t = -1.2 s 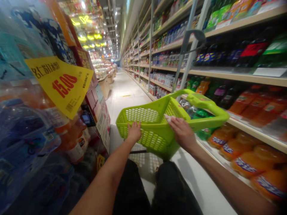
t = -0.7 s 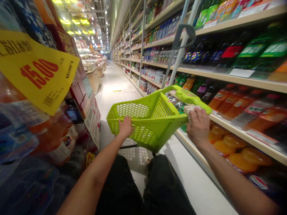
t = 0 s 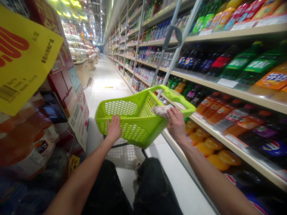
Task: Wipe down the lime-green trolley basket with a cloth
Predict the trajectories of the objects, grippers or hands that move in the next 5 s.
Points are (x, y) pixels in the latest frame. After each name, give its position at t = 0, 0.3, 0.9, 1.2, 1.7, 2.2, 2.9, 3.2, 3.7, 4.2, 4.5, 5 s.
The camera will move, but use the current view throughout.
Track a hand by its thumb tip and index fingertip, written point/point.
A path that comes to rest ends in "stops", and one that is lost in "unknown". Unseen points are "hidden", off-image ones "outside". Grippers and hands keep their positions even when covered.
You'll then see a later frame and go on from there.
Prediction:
lime-green shopping trolley: (137, 119) (138, 120) (138, 120) (138, 120) (138, 120) (138, 119) (138, 119) (138, 119) (144, 115) (150, 112) (153, 111) (146, 113)
white cloth: (161, 110) (145, 117) (140, 131) (138, 133) (183, 113) (158, 114) (159, 116) (178, 110) (196, 112) (189, 110) (198, 106) (181, 105)
left hand: (121, 128)/(119, 116) (124, 127)/(121, 116) (139, 128)/(143, 130) (131, 126)/(140, 136) (120, 126)/(117, 115) (119, 131)/(117, 118) (117, 131)/(116, 118) (118, 131)/(117, 119) (124, 129)/(120, 116) (131, 127)/(126, 114) (135, 128)/(130, 114) (129, 127)/(128, 115)
right hand: (168, 118)/(165, 109) (153, 125)/(148, 116) (137, 135)/(141, 123) (134, 136)/(136, 125) (181, 114)/(181, 103) (160, 121)/(153, 114) (162, 121)/(156, 114) (178, 119)/(174, 110) (195, 114)/(192, 107) (193, 112)/(182, 109) (195, 110)/(188, 105) (178, 112)/(175, 103)

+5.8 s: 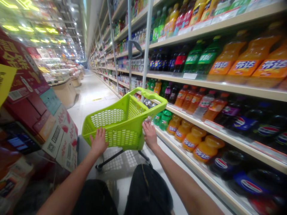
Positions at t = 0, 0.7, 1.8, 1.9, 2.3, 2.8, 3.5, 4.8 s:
lime-green shopping trolley: (122, 124) (123, 124) (125, 125) (124, 125) (127, 126) (128, 127) (128, 127) (127, 124)
white cloth: (146, 122) (147, 127) (130, 123) (125, 127) (124, 138) (114, 146) (95, 146) (121, 142)
left hand: (106, 141)/(104, 129) (110, 141)/(107, 128) (110, 144)/(108, 130) (110, 144)/(108, 130) (111, 144)/(110, 130) (95, 160)/(93, 146) (83, 166)/(81, 152) (110, 156)/(110, 141)
right hand: (148, 132)/(141, 124) (149, 137)/(143, 130) (132, 135)/(127, 127) (128, 137)/(122, 131) (127, 147)/(121, 143) (116, 153)/(112, 151) (95, 156)/(92, 154) (124, 149)/(118, 146)

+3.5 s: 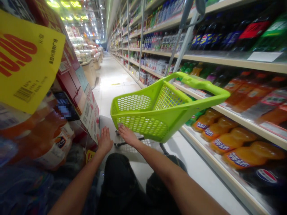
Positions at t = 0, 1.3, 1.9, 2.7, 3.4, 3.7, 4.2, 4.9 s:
lime-green shopping trolley: (157, 112) (156, 110) (155, 108) (153, 109) (150, 110) (151, 110) (154, 110) (146, 103)
white cloth: (121, 125) (146, 126) (157, 125) (191, 108) (209, 97) (193, 101) (179, 104) (165, 107)
left hand: (110, 140)/(108, 128) (136, 136)/(137, 123) (147, 135)/(148, 121) (159, 127)/(162, 113) (143, 121)/(142, 108) (140, 124)/(139, 111) (136, 125)/(137, 112) (132, 122)/(130, 110)
right hand: (121, 134)/(117, 132) (149, 133)/(143, 129) (160, 133)/(154, 128) (197, 118)/(192, 108) (211, 109)/(208, 96) (195, 109)/(188, 98) (184, 108)/(176, 101) (158, 108)/(153, 104)

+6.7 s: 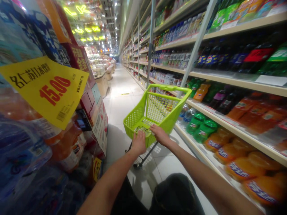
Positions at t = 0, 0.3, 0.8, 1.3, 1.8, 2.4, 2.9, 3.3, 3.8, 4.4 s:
lime-green shopping trolley: (152, 118) (154, 119) (153, 118) (154, 117) (149, 116) (147, 115) (148, 115) (150, 117) stops
white cloth: (160, 127) (158, 129) (158, 134) (168, 133) (161, 133) (158, 133) (151, 132) (150, 133) (161, 134) (158, 135)
left hand: (145, 146)/(144, 133) (139, 140)/(140, 130) (138, 138)/(138, 129) (143, 141)/(145, 131) (138, 142)/(140, 131) (140, 142)/(140, 130) (136, 142)/(139, 130) (140, 147)/(145, 135) (139, 147)/(141, 134) (143, 147)/(146, 136)
right hand: (155, 133)/(148, 129) (162, 134)/(155, 129) (160, 141)/(154, 135) (170, 139)/(164, 132) (157, 136)/(156, 130) (159, 135)/(157, 130) (154, 137)/(149, 131) (153, 140)/(147, 134) (161, 138)/(158, 133) (159, 141)/(155, 134)

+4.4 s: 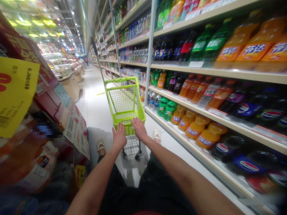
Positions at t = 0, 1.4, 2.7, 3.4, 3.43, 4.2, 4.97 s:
white cloth: (134, 121) (139, 118) (132, 115) (123, 116) (122, 118) (127, 126) (136, 123)
left hand: (123, 136)/(124, 125) (124, 133)/(124, 122) (117, 137)/(113, 127) (117, 141)/(115, 129) (117, 141)/(116, 129) (121, 139)/(121, 128) (130, 136)/(131, 125)
right hand: (135, 126)/(131, 121) (142, 124)/(137, 118) (133, 124)/(128, 117) (127, 125)/(121, 121) (127, 127)/(121, 123) (130, 132)/(126, 131) (141, 128)/(136, 123)

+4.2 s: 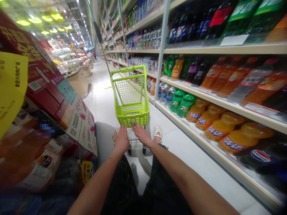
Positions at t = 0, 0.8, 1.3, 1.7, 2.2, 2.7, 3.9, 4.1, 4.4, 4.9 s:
lime-green shopping trolley: (130, 99) (132, 98) (133, 99) (132, 98) (130, 100) (130, 100) (127, 106) (128, 105) (129, 105) (131, 108)
white cloth: (134, 125) (144, 122) (144, 126) (134, 119) (123, 117) (119, 118) (147, 116) (142, 121) (145, 122) (141, 131)
left hand: (125, 140)/(126, 127) (136, 137)/(137, 124) (137, 136)/(139, 124) (128, 136)/(129, 123) (118, 137)/(118, 125) (117, 138)/(116, 126) (122, 137)/(123, 125) (129, 139)/(131, 127) (128, 131)/(128, 123) (136, 133)/(132, 132)
right hand: (136, 131)/(132, 130) (149, 128)/(143, 122) (148, 132)/(142, 127) (137, 127)/(131, 123) (127, 124)/(121, 120) (124, 126)/(118, 122) (149, 122)/(144, 116) (145, 127)/(139, 118) (148, 128)/(142, 120) (144, 135)/(137, 127)

